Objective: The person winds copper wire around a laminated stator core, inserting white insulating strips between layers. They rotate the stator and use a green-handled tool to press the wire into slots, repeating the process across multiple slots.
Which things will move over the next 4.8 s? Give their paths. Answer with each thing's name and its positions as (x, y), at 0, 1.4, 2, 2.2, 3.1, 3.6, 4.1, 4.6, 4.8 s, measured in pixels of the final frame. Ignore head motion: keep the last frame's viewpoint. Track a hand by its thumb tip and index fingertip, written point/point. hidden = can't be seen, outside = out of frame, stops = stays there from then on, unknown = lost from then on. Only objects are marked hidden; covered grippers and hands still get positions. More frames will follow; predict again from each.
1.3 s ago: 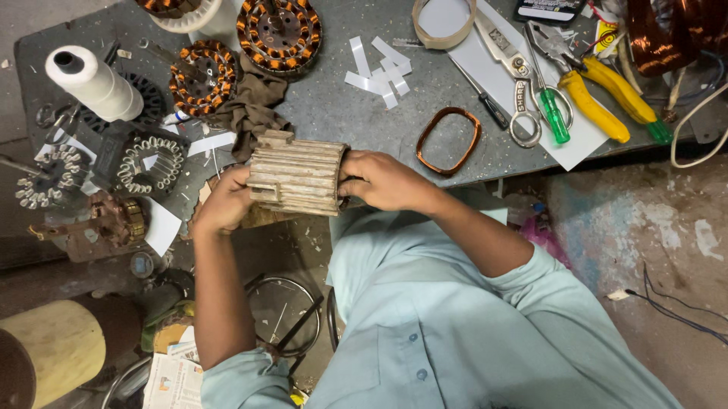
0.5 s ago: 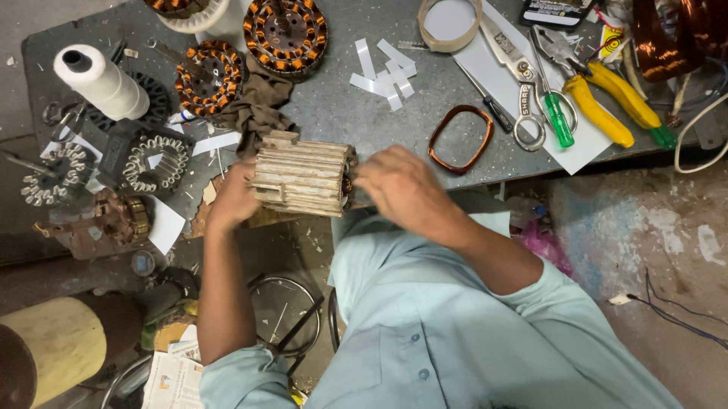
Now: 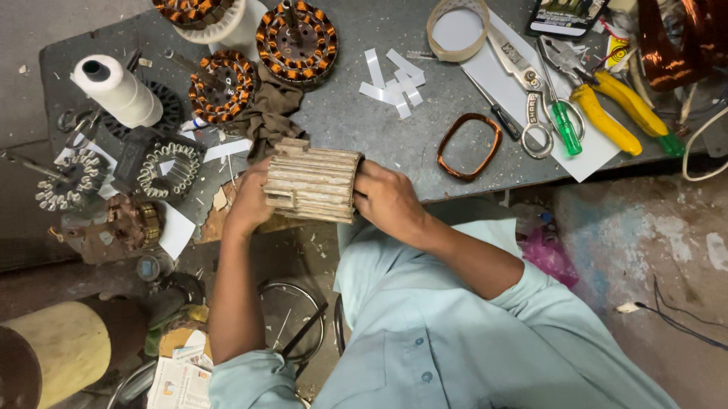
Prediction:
ribbed metal motor stator housing: (313, 183) (311, 182) (310, 183) (311, 182) (309, 183) (305, 187) (296, 189) (328, 188) (328, 188)
left hand: (288, 189)/(297, 174) (275, 194)/(286, 164) (295, 192)/(298, 166) (288, 188)/(296, 165) (273, 195)/(280, 174) (273, 197)/(270, 183) (258, 198)/(256, 179) (238, 148)/(232, 135) (318, 144)/(303, 124)
right hand: (352, 194)/(347, 181) (354, 189)/(350, 171) (353, 188)/(349, 166) (355, 188)/(350, 170) (352, 188)/(351, 173) (352, 192)/(353, 181) (351, 190)/(354, 185) (432, 112)/(428, 112) (408, 106)/(399, 88)

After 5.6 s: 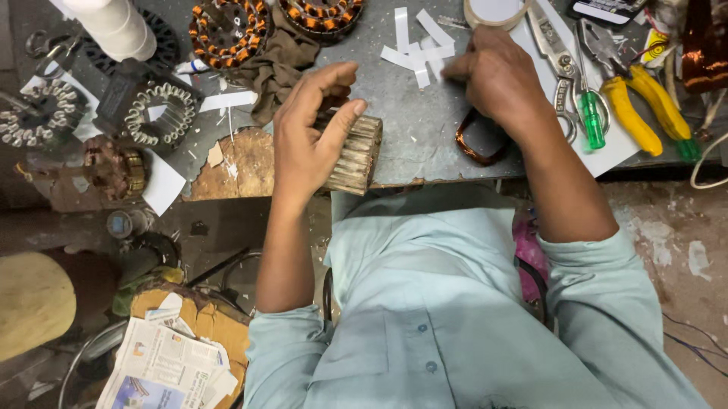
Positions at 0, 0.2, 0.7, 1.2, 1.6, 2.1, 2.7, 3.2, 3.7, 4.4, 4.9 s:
ribbed metal motor stator housing: (345, 151) (345, 151) (345, 151) (345, 151) (345, 151) (345, 151) (345, 151) (345, 151) (345, 151) (313, 151) (310, 153)
white insulating strip: (437, 62) (439, 72) (393, 99) (371, 107) (367, 103) (359, 105) (357, 112) (363, 115) (444, 104) (373, 151) hidden
left hand: (362, 102)/(348, 67) (361, 104)/(350, 69) (386, 127)/(364, 67) (354, 112)/(349, 89) (346, 103)/(344, 87) (351, 112)/(351, 94) (355, 128)/(352, 95) (353, 120)/(353, 109) (210, 96)/(207, 91) (271, 155)/(278, 150) (273, 152)/(274, 139)
right hand: (474, 77)/(449, 71) (462, 73)/(449, 61) (410, 104)/(405, 100) (392, 113)/(385, 83) (364, 119)/(368, 89) (371, 114)/(374, 94) (373, 121)/(373, 108) (374, 122)/(372, 112) (445, 113)/(447, 103) (380, 161)/(381, 157) (371, 163)/(375, 161)

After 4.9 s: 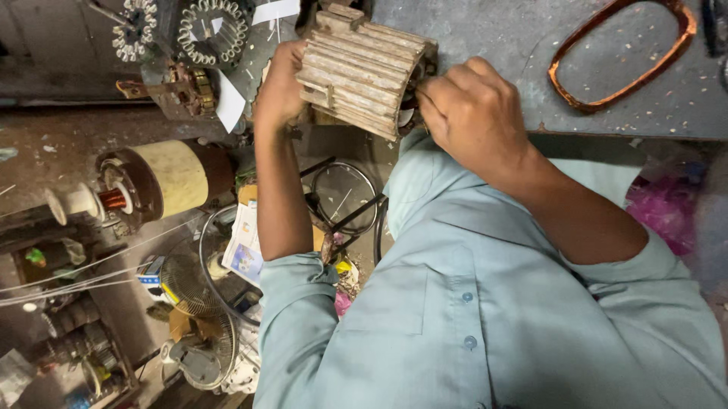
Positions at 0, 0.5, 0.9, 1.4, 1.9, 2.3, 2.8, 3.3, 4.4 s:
ribbed metal motor stator housing: (363, 75) (361, 75) (353, 93) stops
left hand: (331, 69)/(333, 53) (331, 52)/(339, 17) (342, 47)/(346, 26) (346, 78)/(350, 21) (349, 84)/(352, 25) (349, 52)/(354, 29) (348, 61)/(354, 24) (350, 73)/(357, 25) (352, 70)/(357, 26)
right hand: (425, 96)/(430, 93) (411, 92)/(414, 83) (411, 100)/(411, 88) (412, 95)/(413, 85) (413, 95)/(417, 86) (411, 98)/(411, 84) (415, 102)/(418, 85) (416, 101)/(423, 100) (415, 76)/(416, 41)

